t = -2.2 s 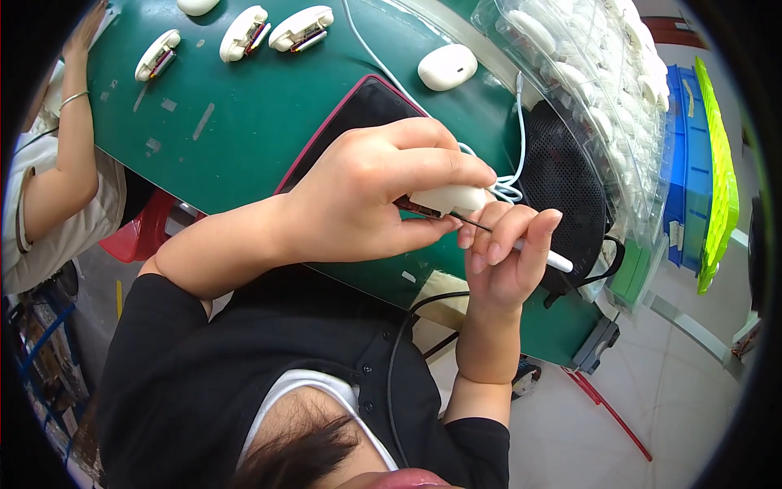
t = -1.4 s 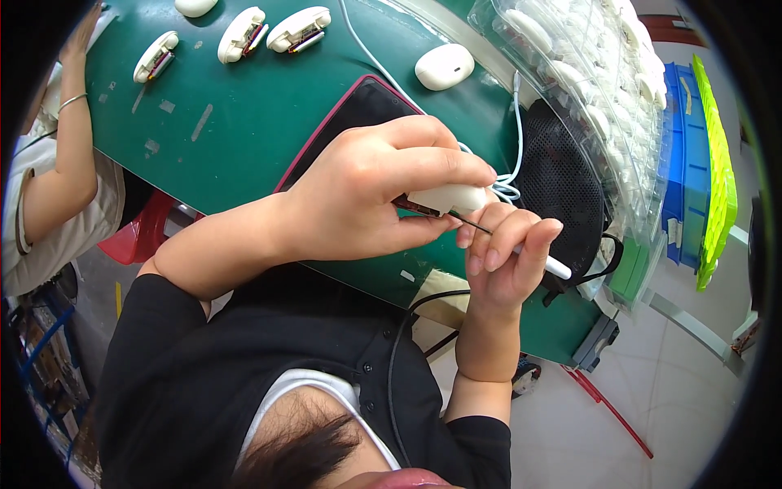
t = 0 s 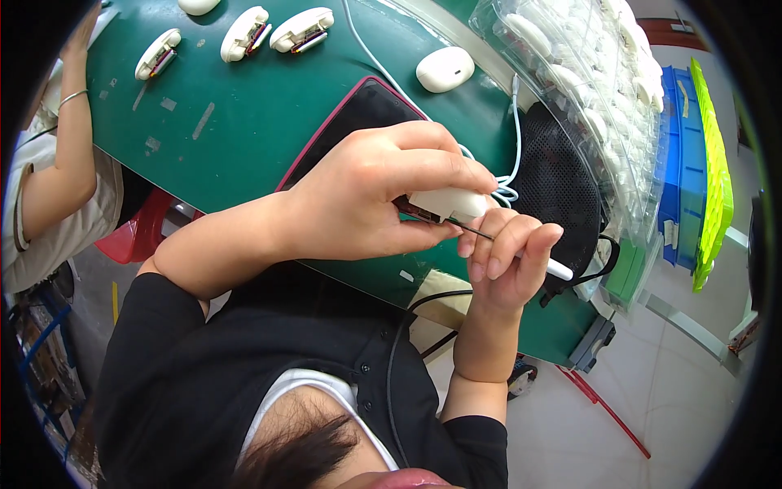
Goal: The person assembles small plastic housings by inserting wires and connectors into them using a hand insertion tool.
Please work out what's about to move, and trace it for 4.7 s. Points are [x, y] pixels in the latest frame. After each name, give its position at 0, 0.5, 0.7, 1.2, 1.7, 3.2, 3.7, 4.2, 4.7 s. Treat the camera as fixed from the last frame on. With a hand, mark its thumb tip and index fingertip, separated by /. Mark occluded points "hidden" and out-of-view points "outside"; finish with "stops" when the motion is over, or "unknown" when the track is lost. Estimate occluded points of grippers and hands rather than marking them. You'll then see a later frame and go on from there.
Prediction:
white-handled insertion tool: [518, 252] [519, 251] [518, 250] [516, 248] [516, 249] [486, 277] [519, 260] [528, 249] [514, 247]
white plastic housing with battery: [444, 205] [443, 201] [443, 204] [445, 206] [443, 206] [428, 171] [430, 172] [432, 178] [435, 188]
left hand: [440, 226]/[486, 184] [439, 221]/[484, 179] [440, 225]/[484, 183] [442, 229]/[486, 188] [440, 232]/[484, 187] [430, 200]/[460, 153] [432, 199]/[465, 149] [427, 196]/[458, 153] [425, 201]/[463, 162]
right hand: [571, 230]/[492, 277] [573, 232]/[492, 269] [571, 231]/[492, 273] [569, 227]/[496, 275] [572, 230]/[496, 277] [455, 270]/[450, 262] [539, 277]/[486, 278] [533, 243]/[492, 237] [505, 227]/[481, 230]

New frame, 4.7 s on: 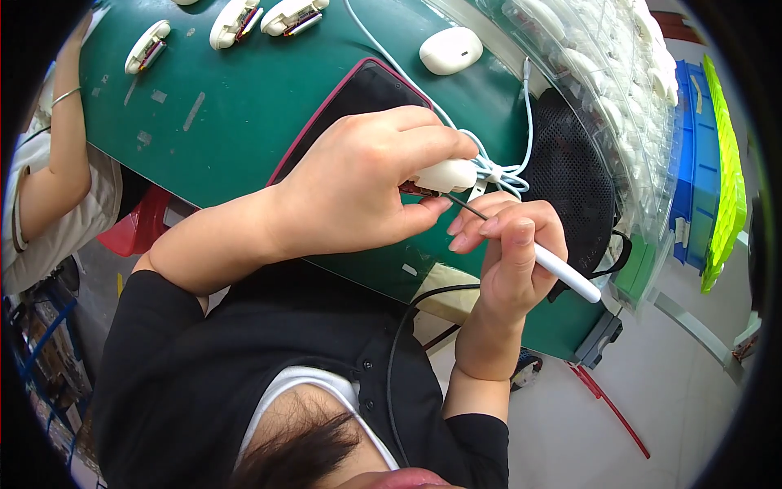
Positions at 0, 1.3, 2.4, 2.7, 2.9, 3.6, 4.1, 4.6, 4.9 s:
white-handled insertion tool: [525, 246] [539, 237] [539, 252] [538, 251] [552, 254] [575, 259] [570, 252] [553, 260] [548, 246]
white plastic housing with battery: [440, 178] [449, 206] [439, 179] [439, 180] [441, 179] [437, 162] hidden hidden hidden
left hand: [429, 191]/[471, 150] [428, 219]/[475, 184] [440, 211]/[468, 156] [440, 213]/[466, 157] [443, 215]/[467, 157] [435, 202]/[459, 131] [186, 39]/[163, 17] unknown
right hand: [516, 224]/[490, 225] [542, 206]/[499, 245] [568, 240]/[507, 252] [562, 241]/[503, 249] [582, 251]/[519, 248] [611, 259]/[553, 258] [592, 232]/[537, 237] [546, 227]/[510, 241] [539, 219]/[514, 231]

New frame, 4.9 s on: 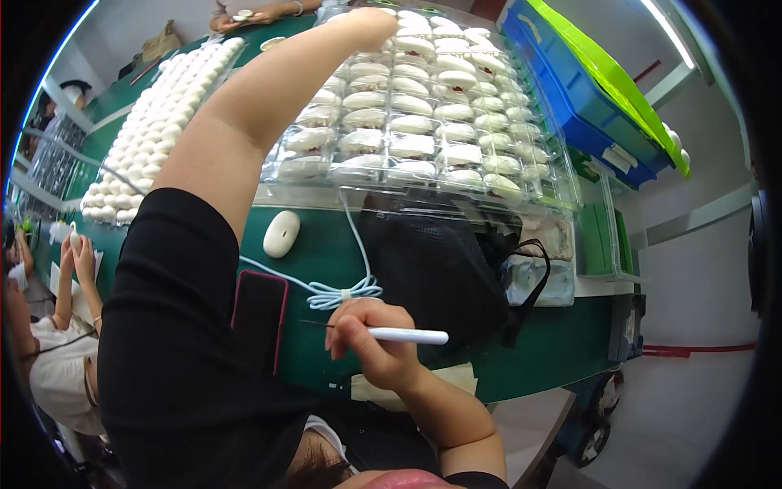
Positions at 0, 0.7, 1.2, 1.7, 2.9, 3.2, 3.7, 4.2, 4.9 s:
white-handled insertion tool: [373, 331] [380, 340] [367, 330] [348, 333] [349, 337] [349, 347] [353, 326] [355, 321] [347, 356]
white plastic housing with battery: hidden [225, 174] [291, 302] [297, 311] [301, 317] stops
left hand: [380, 34]/[382, 30] [237, 177]/[233, 147] [302, 323]/[298, 277] [304, 325]/[301, 292] [304, 332]/[307, 300] stops
right hand: [334, 323]/[333, 338] [349, 324]/[341, 338] [380, 313]/[351, 335] [352, 316]/[334, 339] [332, 318]/[335, 346] [322, 329]/[330, 347] [344, 299]/[341, 342] [347, 291]/[344, 340] [314, 345]/[332, 355]

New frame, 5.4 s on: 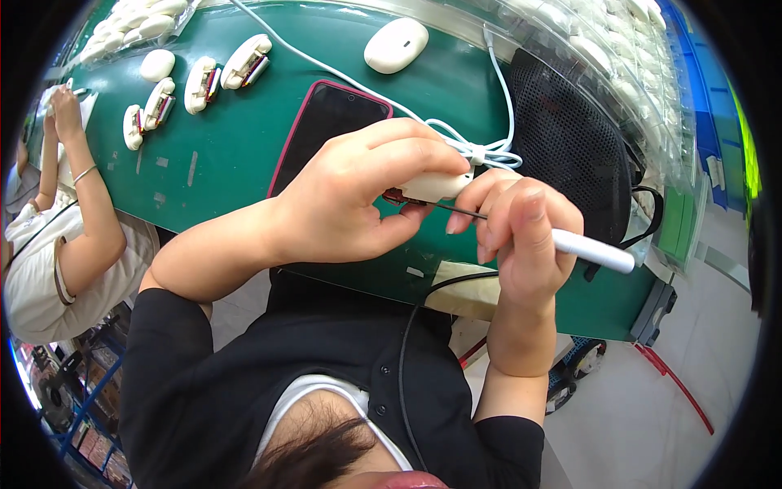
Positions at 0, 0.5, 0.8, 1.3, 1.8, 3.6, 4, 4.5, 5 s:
white-handled insertion tool: [538, 233] [533, 252] [527, 258] [533, 239] [548, 217] [587, 228] [565, 233] [567, 218] [605, 240]
white plastic housing with battery: [430, 187] [421, 176] [427, 183] [428, 194] [421, 181] [211, 27] stops
left hand: [410, 201]/[453, 163] [413, 201]/[452, 152] [412, 202]/[451, 159] [409, 209]/[451, 172] [416, 208]/[452, 158] [187, 23]/[178, 11] unknown
right hand: [516, 193]/[476, 225] [509, 221]/[490, 248] [469, 225]/[475, 239] [492, 200]/[475, 231] [548, 172]/[502, 234] [588, 179]/[534, 211] [550, 183]/[508, 218] [550, 165]/[516, 197] [620, 201]/[557, 223]

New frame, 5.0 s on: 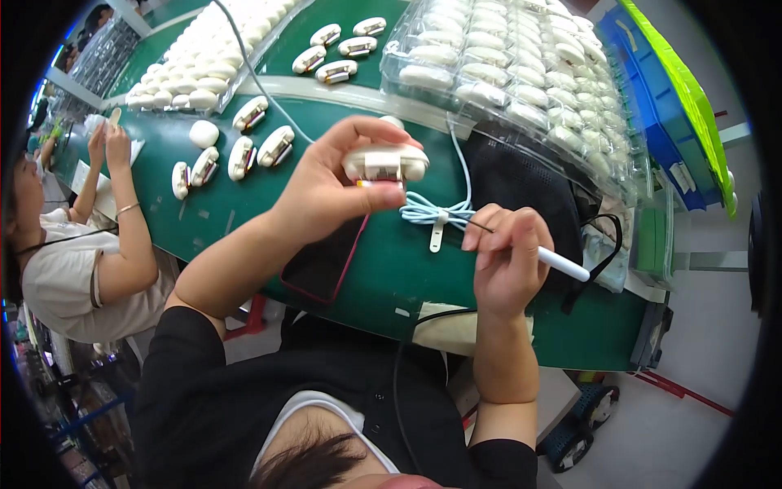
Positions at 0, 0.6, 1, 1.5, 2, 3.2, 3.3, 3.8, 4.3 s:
white-handled insertion tool: [532, 251] [499, 251] [494, 247] [497, 245] [497, 249] [462, 263] [464, 261] [468, 244] [473, 243]
white plastic housing with battery: [385, 165] [388, 206] [389, 211] [387, 225] [384, 228] [395, 234] stops
left hand: [399, 198]/[401, 136] [400, 244]/[407, 184] [401, 245]/[406, 191] [399, 251]/[408, 204] [399, 257]/[409, 208] [400, 254]/[414, 216] stops
right hand: [534, 217]/[492, 247] [512, 228]/[476, 260] [501, 223]/[471, 254] [506, 219]/[475, 251] [506, 227]/[473, 256] [443, 241]/[429, 269] [448, 237]/[430, 268] [484, 209]/[441, 265] [494, 206]/[451, 265]

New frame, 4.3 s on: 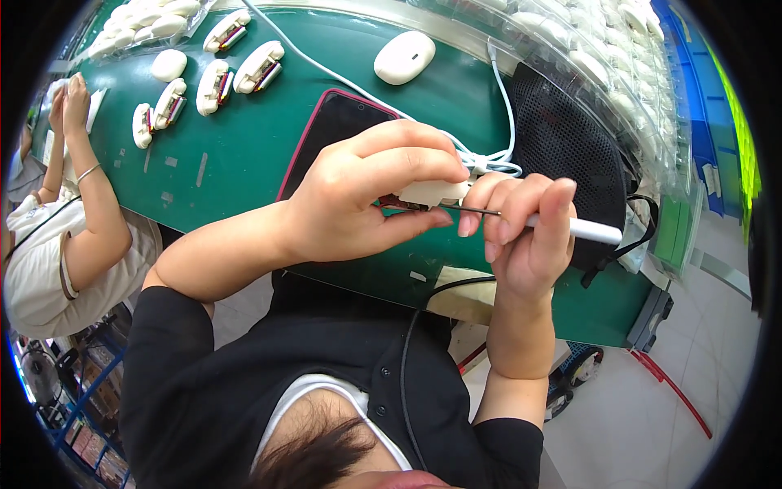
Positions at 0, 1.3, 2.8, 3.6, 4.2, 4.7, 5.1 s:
white-handled insertion tool: [535, 221] [532, 245] [543, 231] [522, 264] [535, 237] stops
white plastic housing with battery: [428, 194] [436, 210] [418, 177] [436, 205] [435, 214] [435, 205] [432, 203]
left hand: [432, 214]/[460, 171] [429, 227]/[458, 192] [438, 225]/[448, 161] [420, 222]/[454, 182] [429, 231]/[461, 192] [429, 230]/[461, 182] unknown
right hand: [572, 181]/[500, 242] [533, 203]/[486, 258] [582, 201]/[508, 244] [516, 232]/[481, 256] [539, 193]/[493, 255] [561, 202]/[501, 257] [555, 210]/[489, 253]

